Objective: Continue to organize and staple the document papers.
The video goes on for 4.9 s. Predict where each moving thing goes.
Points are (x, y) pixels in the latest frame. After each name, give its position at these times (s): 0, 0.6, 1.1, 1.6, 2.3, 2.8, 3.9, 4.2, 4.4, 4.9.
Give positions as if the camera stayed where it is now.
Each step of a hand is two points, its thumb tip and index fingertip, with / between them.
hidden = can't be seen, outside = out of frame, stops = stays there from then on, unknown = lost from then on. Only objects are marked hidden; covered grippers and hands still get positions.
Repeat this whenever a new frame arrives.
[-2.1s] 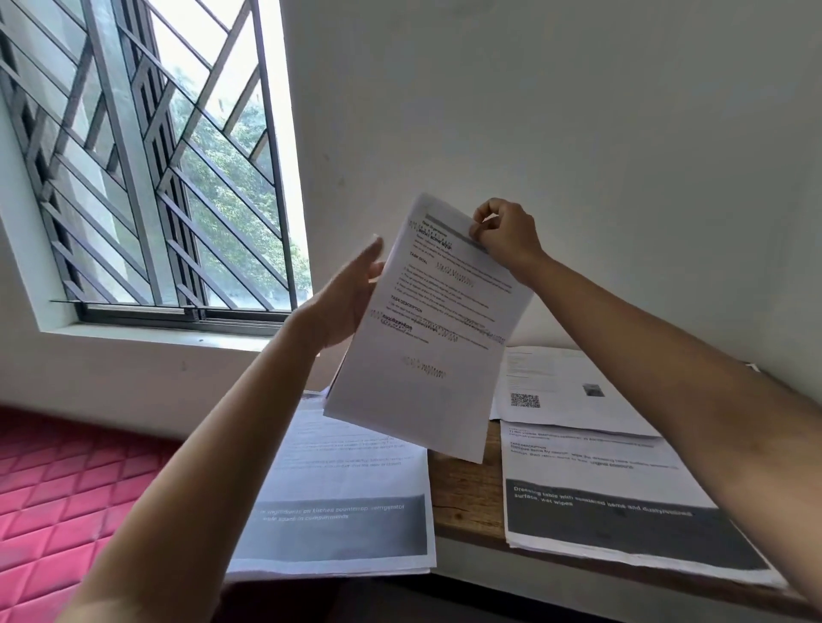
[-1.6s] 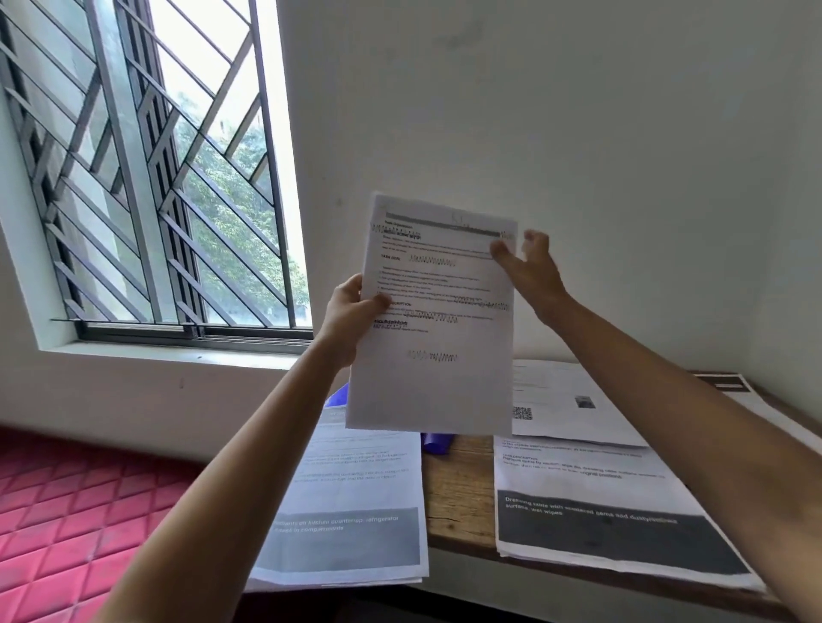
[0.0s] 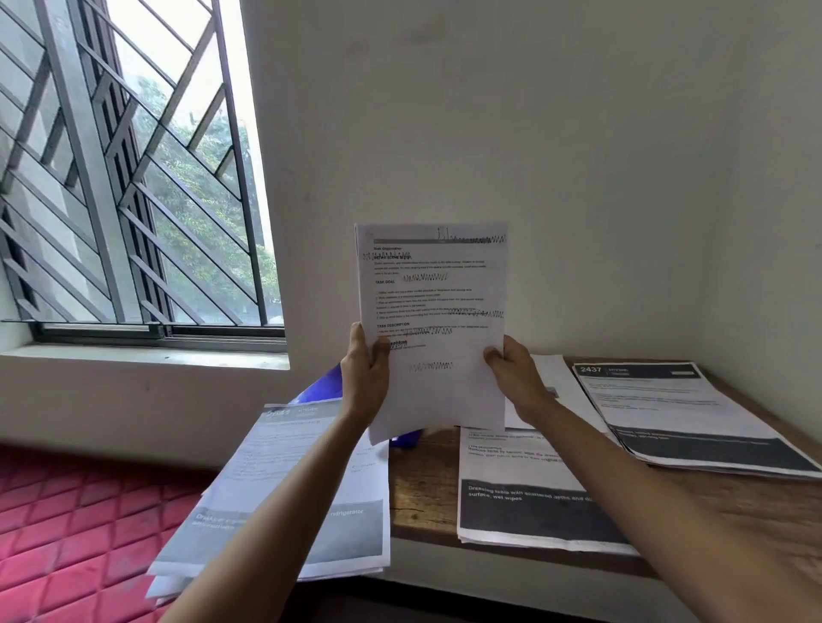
white printed sheets with scribbled-out text: (433, 328) (439, 375) (468, 418) (478, 460) (480, 470) (481, 474) (492, 476) stops
left hand: (378, 339)/(373, 333) (370, 315)/(381, 313) (400, 366)/(404, 351) (396, 366)/(409, 374) (399, 373)/(405, 367) (397, 374)/(405, 372) (392, 357)/(411, 346) (394, 356)/(411, 349) (395, 355)/(411, 348) (402, 364)/(420, 358)
right hand: (489, 349)/(478, 339) (490, 368)/(483, 364) (509, 356)/(494, 355) (508, 377)/(496, 374) (506, 388)/(496, 386) (507, 388)/(496, 389) (513, 390)/(506, 380) (513, 392)/(504, 385) (513, 392)/(505, 384) (517, 392)/(510, 383)

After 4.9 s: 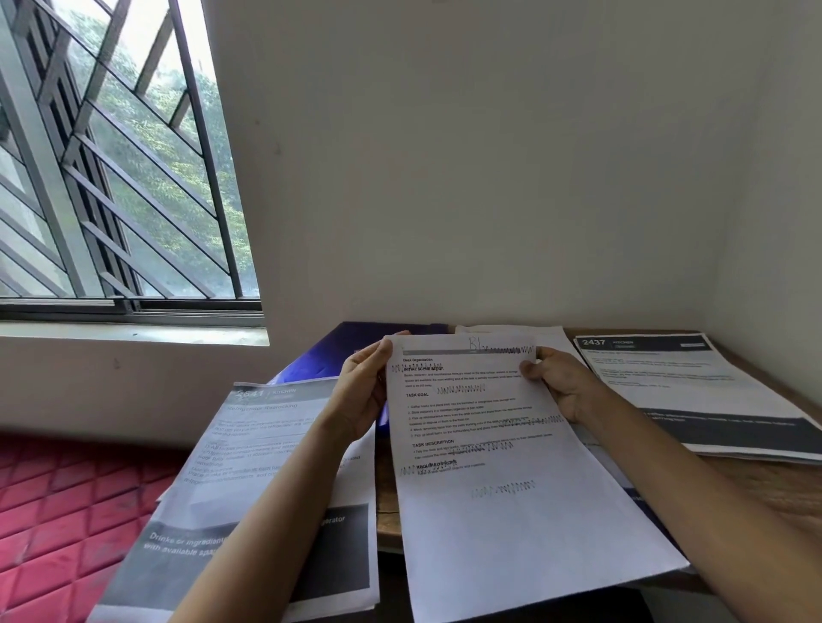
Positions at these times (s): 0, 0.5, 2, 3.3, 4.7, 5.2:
white printed sheets with scribbled-out text: (497, 462) (499, 462) (492, 468) (484, 457) (469, 465) (489, 455)
small white and blue stapler: hidden hidden (373, 349) (373, 349) (369, 353) (384, 312)
left hand: (389, 343)/(409, 335) (397, 355)/(408, 346) (409, 371)/(414, 374) (383, 356)/(395, 367) (371, 364)/(374, 364) (373, 360)/(376, 361)
right hand: (518, 370)/(511, 360) (524, 356)/(531, 340) (386, 346)/(386, 349) (420, 345)/(408, 346) (384, 354)/(380, 347) (386, 312)/(378, 317)

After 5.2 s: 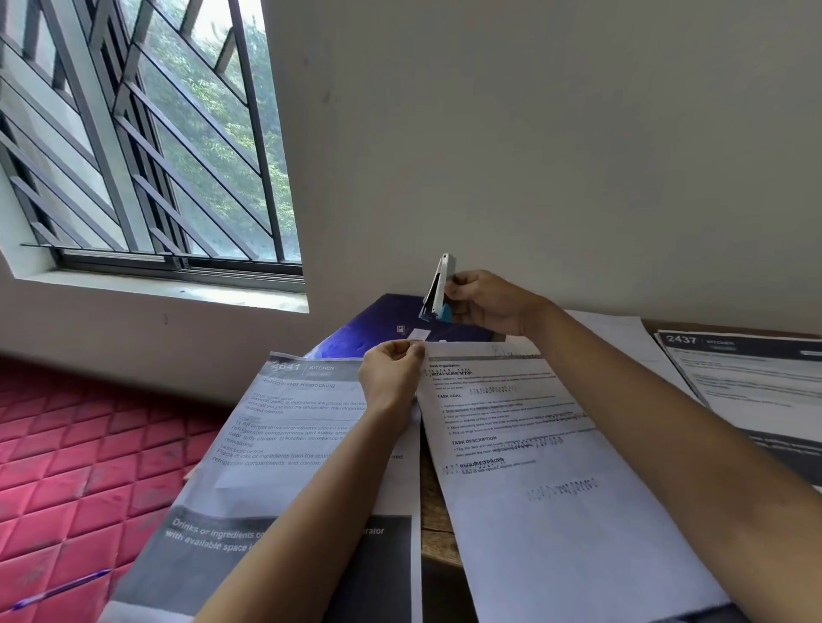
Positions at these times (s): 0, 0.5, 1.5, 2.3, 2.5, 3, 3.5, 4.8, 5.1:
white printed sheets with scribbled-out text: (550, 465) (546, 463) (543, 463) (543, 462) (544, 465) (545, 465) (536, 453) (540, 464) (540, 463)
small white and blue stapler: (438, 289) (438, 309) (433, 315) (432, 313) (434, 315) (433, 317) (446, 309) (432, 317) (429, 315)
left hand: (420, 342)/(423, 343) (422, 342)/(420, 335) (426, 341)/(416, 333) (432, 330)/(426, 337) (441, 346)/(428, 340) (437, 347)/(429, 345) (431, 355)/(425, 348) (419, 338)/(424, 344) (418, 338)/(423, 343)
right hand: (438, 288)/(429, 293) (439, 311)/(428, 316) (428, 315)/(420, 318) (428, 318)/(420, 321) (429, 319)/(421, 320) (428, 321)/(420, 324) (443, 307)/(436, 311) (427, 317)/(420, 317) (426, 312)/(419, 314)

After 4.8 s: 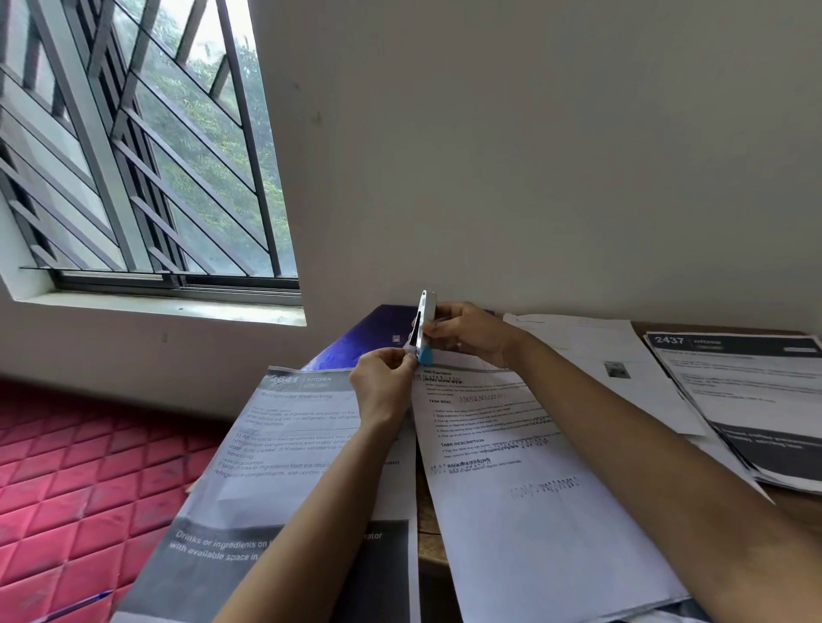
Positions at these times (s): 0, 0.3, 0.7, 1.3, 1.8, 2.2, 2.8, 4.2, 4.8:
small white and blue stapler: (424, 326) (421, 324) (423, 323) (424, 328) (420, 324) (421, 327) (459, 306) (429, 320) (426, 328)
right hand: (420, 327)/(413, 327) (419, 322)/(412, 324) (421, 317)/(412, 320) (426, 319)/(416, 322) (419, 314)/(412, 323) (412, 328)/(416, 325) (455, 300)/(458, 306) (425, 322)/(422, 318) (420, 330)/(417, 322)

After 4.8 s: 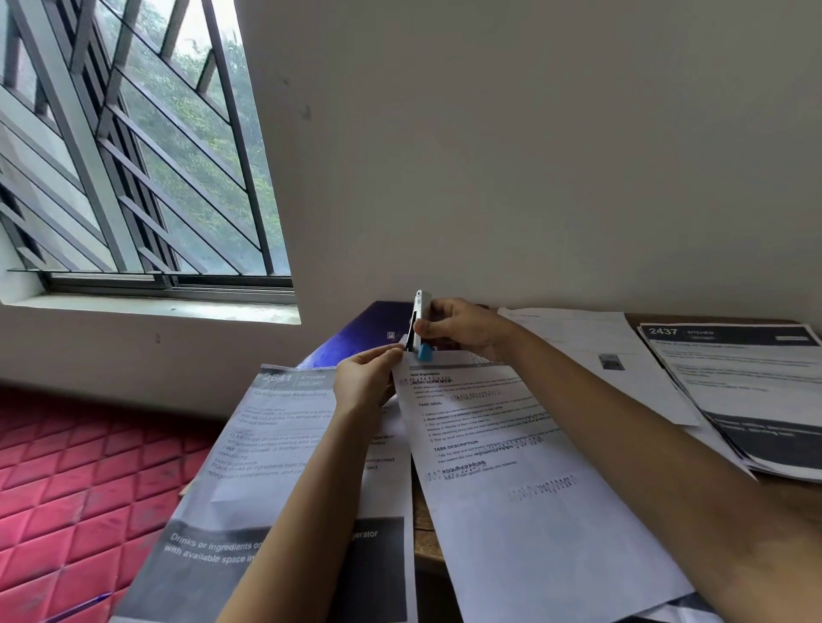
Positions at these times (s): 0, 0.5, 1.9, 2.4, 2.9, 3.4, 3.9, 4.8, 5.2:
left hand: (400, 353)/(404, 346) (403, 354)/(402, 347) (425, 353)/(420, 361) (431, 365)/(422, 357) (422, 366)/(419, 357) (417, 357)/(416, 355) (421, 355)/(419, 360) (418, 351)/(419, 354) (415, 351)/(423, 360)
right hand: (413, 327)/(410, 318) (417, 323)/(417, 323) (406, 327)/(406, 328) (416, 325)/(414, 330) stops

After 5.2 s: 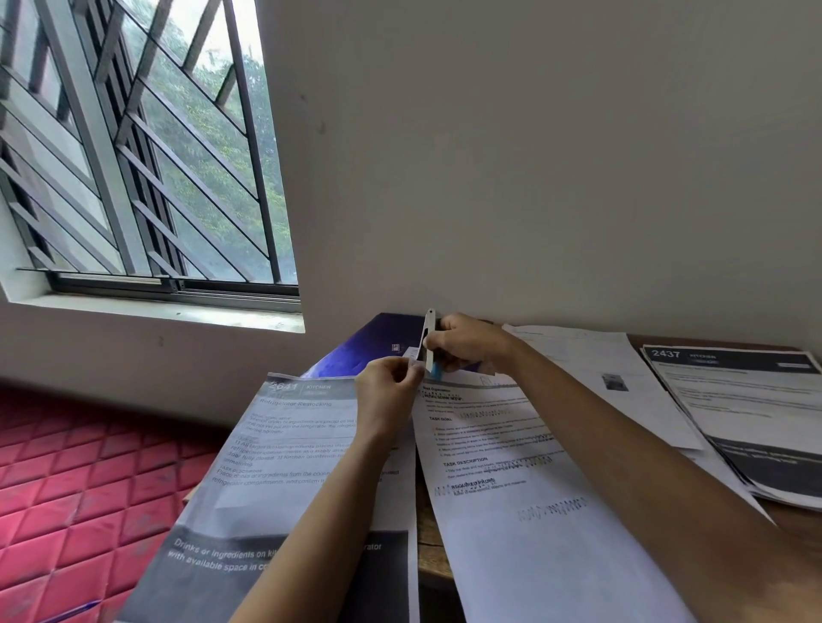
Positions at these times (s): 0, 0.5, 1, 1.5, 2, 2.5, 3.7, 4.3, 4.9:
left hand: (421, 364)/(428, 374) (421, 361)/(427, 372) (424, 364)/(429, 368) (424, 365)/(424, 373) (427, 369)/(425, 379) (425, 369)/(424, 379) (435, 374)/(424, 375) (427, 376)/(417, 378) (428, 378)/(417, 379)

